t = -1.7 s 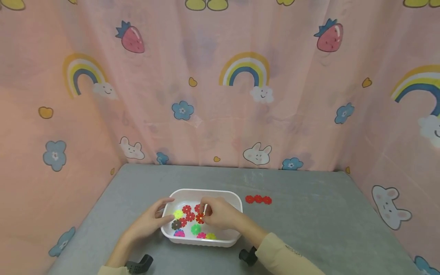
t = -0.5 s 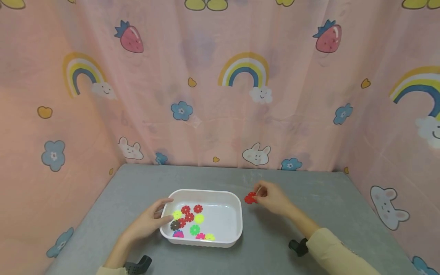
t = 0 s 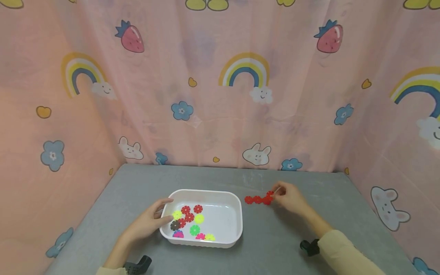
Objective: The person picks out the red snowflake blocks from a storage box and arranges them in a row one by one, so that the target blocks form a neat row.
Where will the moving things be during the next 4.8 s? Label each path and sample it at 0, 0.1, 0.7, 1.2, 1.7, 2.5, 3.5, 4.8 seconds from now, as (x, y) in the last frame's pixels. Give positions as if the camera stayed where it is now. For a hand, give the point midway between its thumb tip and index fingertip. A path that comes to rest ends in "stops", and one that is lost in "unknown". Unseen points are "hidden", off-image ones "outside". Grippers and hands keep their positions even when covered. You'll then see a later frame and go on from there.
right hand: (278, 193) (281, 194) (282, 198) (282, 195) (268, 186) (231, 194) (200, 212) (196, 219)

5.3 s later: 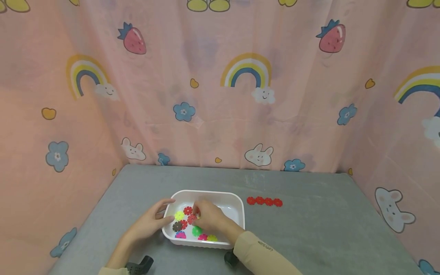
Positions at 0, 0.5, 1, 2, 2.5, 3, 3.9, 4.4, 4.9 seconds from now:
red snowflake block: (192, 219) (192, 219) (199, 213) (232, 206) (256, 204) (274, 202) (288, 202) stops
right hand: (199, 220) (202, 216) (207, 211) (241, 204) (263, 200) (282, 199) (295, 199) (295, 199) (286, 192)

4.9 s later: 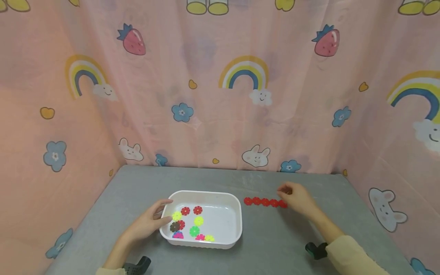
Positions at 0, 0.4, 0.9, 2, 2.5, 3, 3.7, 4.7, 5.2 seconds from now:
red snowflake block: (197, 210) (197, 210) (197, 210) (197, 210) (197, 210) (198, 210) (199, 214) (199, 215) (207, 212)
right hand: (282, 192) (268, 191) (248, 194) (210, 203) (204, 209) (203, 211) (204, 216) (206, 213) (214, 210)

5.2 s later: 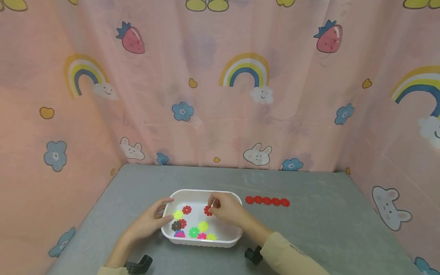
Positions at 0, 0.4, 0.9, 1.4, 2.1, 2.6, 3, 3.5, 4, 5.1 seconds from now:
red snowflake block: (208, 211) (221, 207) (247, 198) (275, 191) (293, 199) (295, 203) stops
right hand: (215, 209) (228, 204) (254, 196) (281, 189) (300, 195) (302, 200) (301, 198) (298, 190) (282, 186) (230, 199)

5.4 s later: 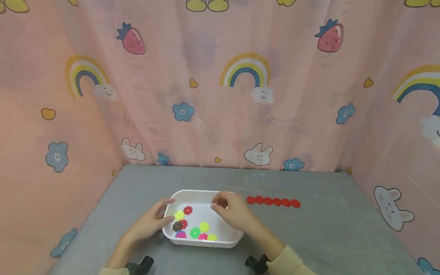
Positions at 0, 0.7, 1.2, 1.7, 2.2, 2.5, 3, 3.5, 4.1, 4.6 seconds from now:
red snowflake block: (184, 224) (184, 224) (184, 224) (184, 224) (184, 223) (185, 222) (186, 224) (188, 220) (201, 216) (219, 212)
right hand: (218, 205) (203, 210) (197, 211) (191, 217) (190, 222) (190, 223) (191, 224) (196, 219) (209, 214) (226, 210)

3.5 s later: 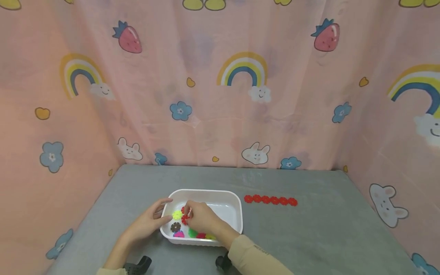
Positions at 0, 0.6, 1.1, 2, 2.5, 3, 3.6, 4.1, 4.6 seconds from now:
red snowflake block: (186, 220) (199, 215) (217, 211) (262, 203) (285, 200) (301, 201) stops
right hand: (194, 218) (207, 213) (224, 209) (268, 201) (291, 199) (307, 199) (309, 199) (306, 192) (287, 187)

